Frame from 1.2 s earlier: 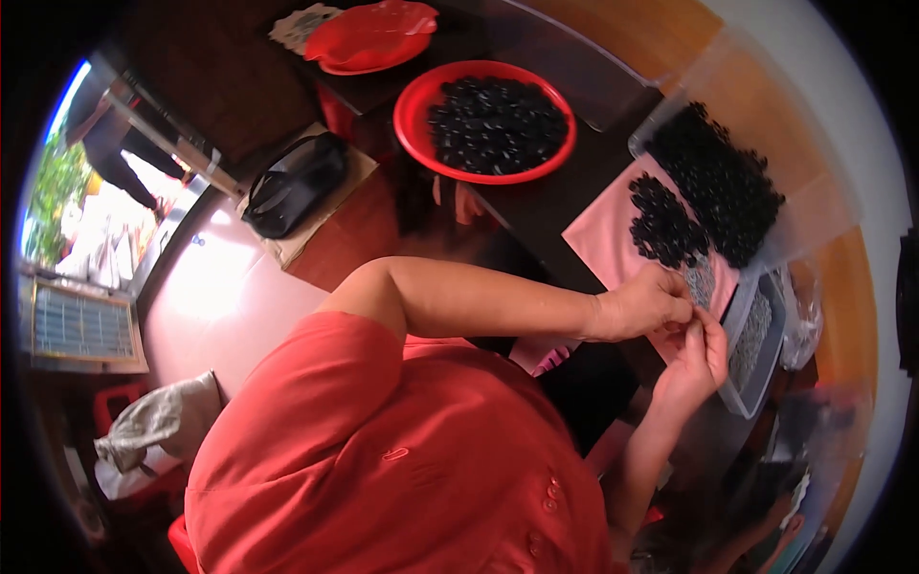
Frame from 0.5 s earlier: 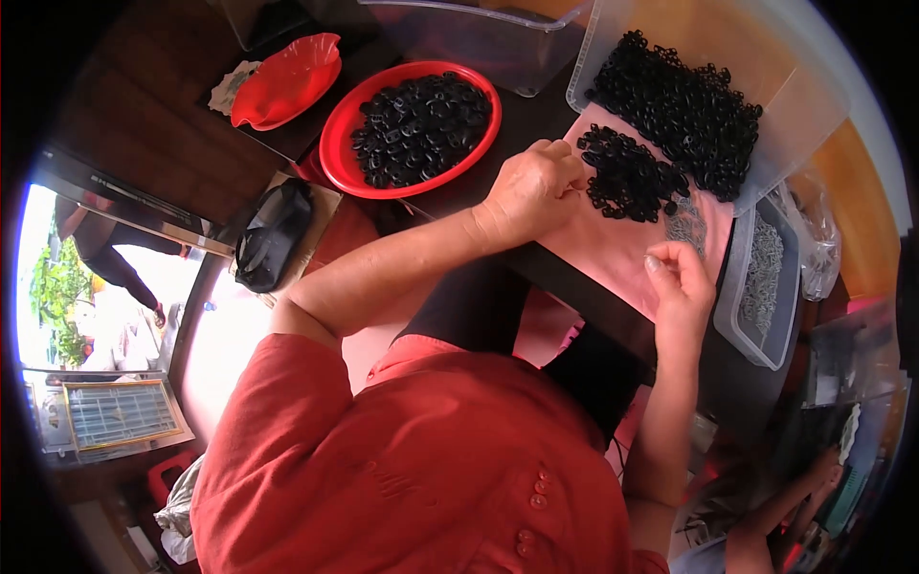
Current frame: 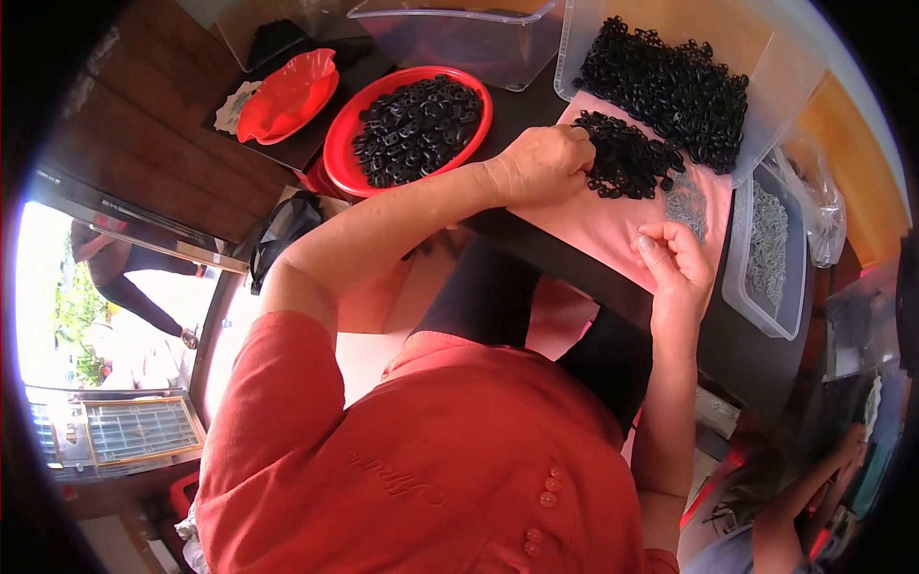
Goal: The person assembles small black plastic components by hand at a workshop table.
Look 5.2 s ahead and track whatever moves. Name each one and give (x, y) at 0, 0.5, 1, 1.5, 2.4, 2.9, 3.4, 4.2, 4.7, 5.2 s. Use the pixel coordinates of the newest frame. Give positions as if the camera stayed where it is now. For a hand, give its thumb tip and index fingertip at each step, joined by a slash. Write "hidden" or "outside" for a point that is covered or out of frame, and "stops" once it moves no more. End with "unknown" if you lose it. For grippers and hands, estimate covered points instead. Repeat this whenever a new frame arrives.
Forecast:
small black plastic buckle: hidden (575, 189) (591, 199) (609, 211) (608, 213) (605, 215) (601, 213) (602, 220) stops
left hand: (575, 170)/(582, 167) (559, 181)/(561, 174) (567, 184)/(569, 175) (604, 215)/(602, 217) (603, 217)/(602, 217) (599, 220)/(597, 217) (595, 218)/(595, 216) (594, 225)/(594, 218) stops
right hand: (643, 238)/(644, 232) (637, 240)/(640, 237) (638, 241)/(640, 238) (621, 211)/(622, 209) (623, 216)/(624, 216) (618, 219)/(621, 224) (613, 221)/(614, 222) (619, 224)/(620, 224) (616, 223)/(621, 224) (615, 225)/(619, 232)

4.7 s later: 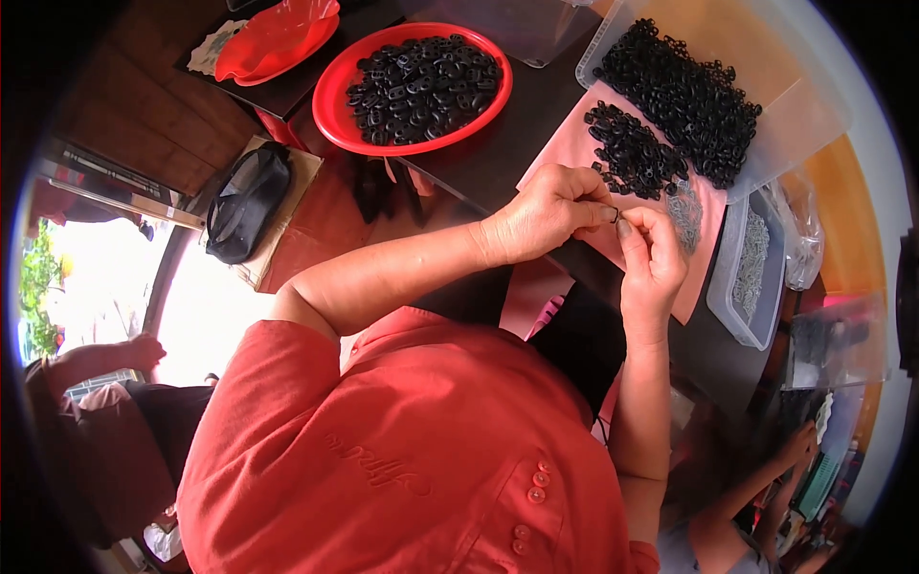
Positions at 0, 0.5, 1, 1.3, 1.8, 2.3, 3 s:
small black plastic buckle: (615, 215) (616, 217) (614, 210) (615, 213) (618, 215) (614, 209) (631, 151)
left hand: (611, 214)/(607, 217) (611, 218)/(609, 215) (614, 210)/(609, 211) (609, 217)/(605, 217) (613, 216)/(607, 217) (613, 212)/(606, 213) (620, 149)/(622, 160)
right hand: (624, 219)/(630, 221) (623, 221)/(625, 228) (630, 213)/(634, 213) (622, 218)/(625, 221) (637, 162)/(634, 150) (658, 178)/(654, 177) (603, 225)/(602, 218)

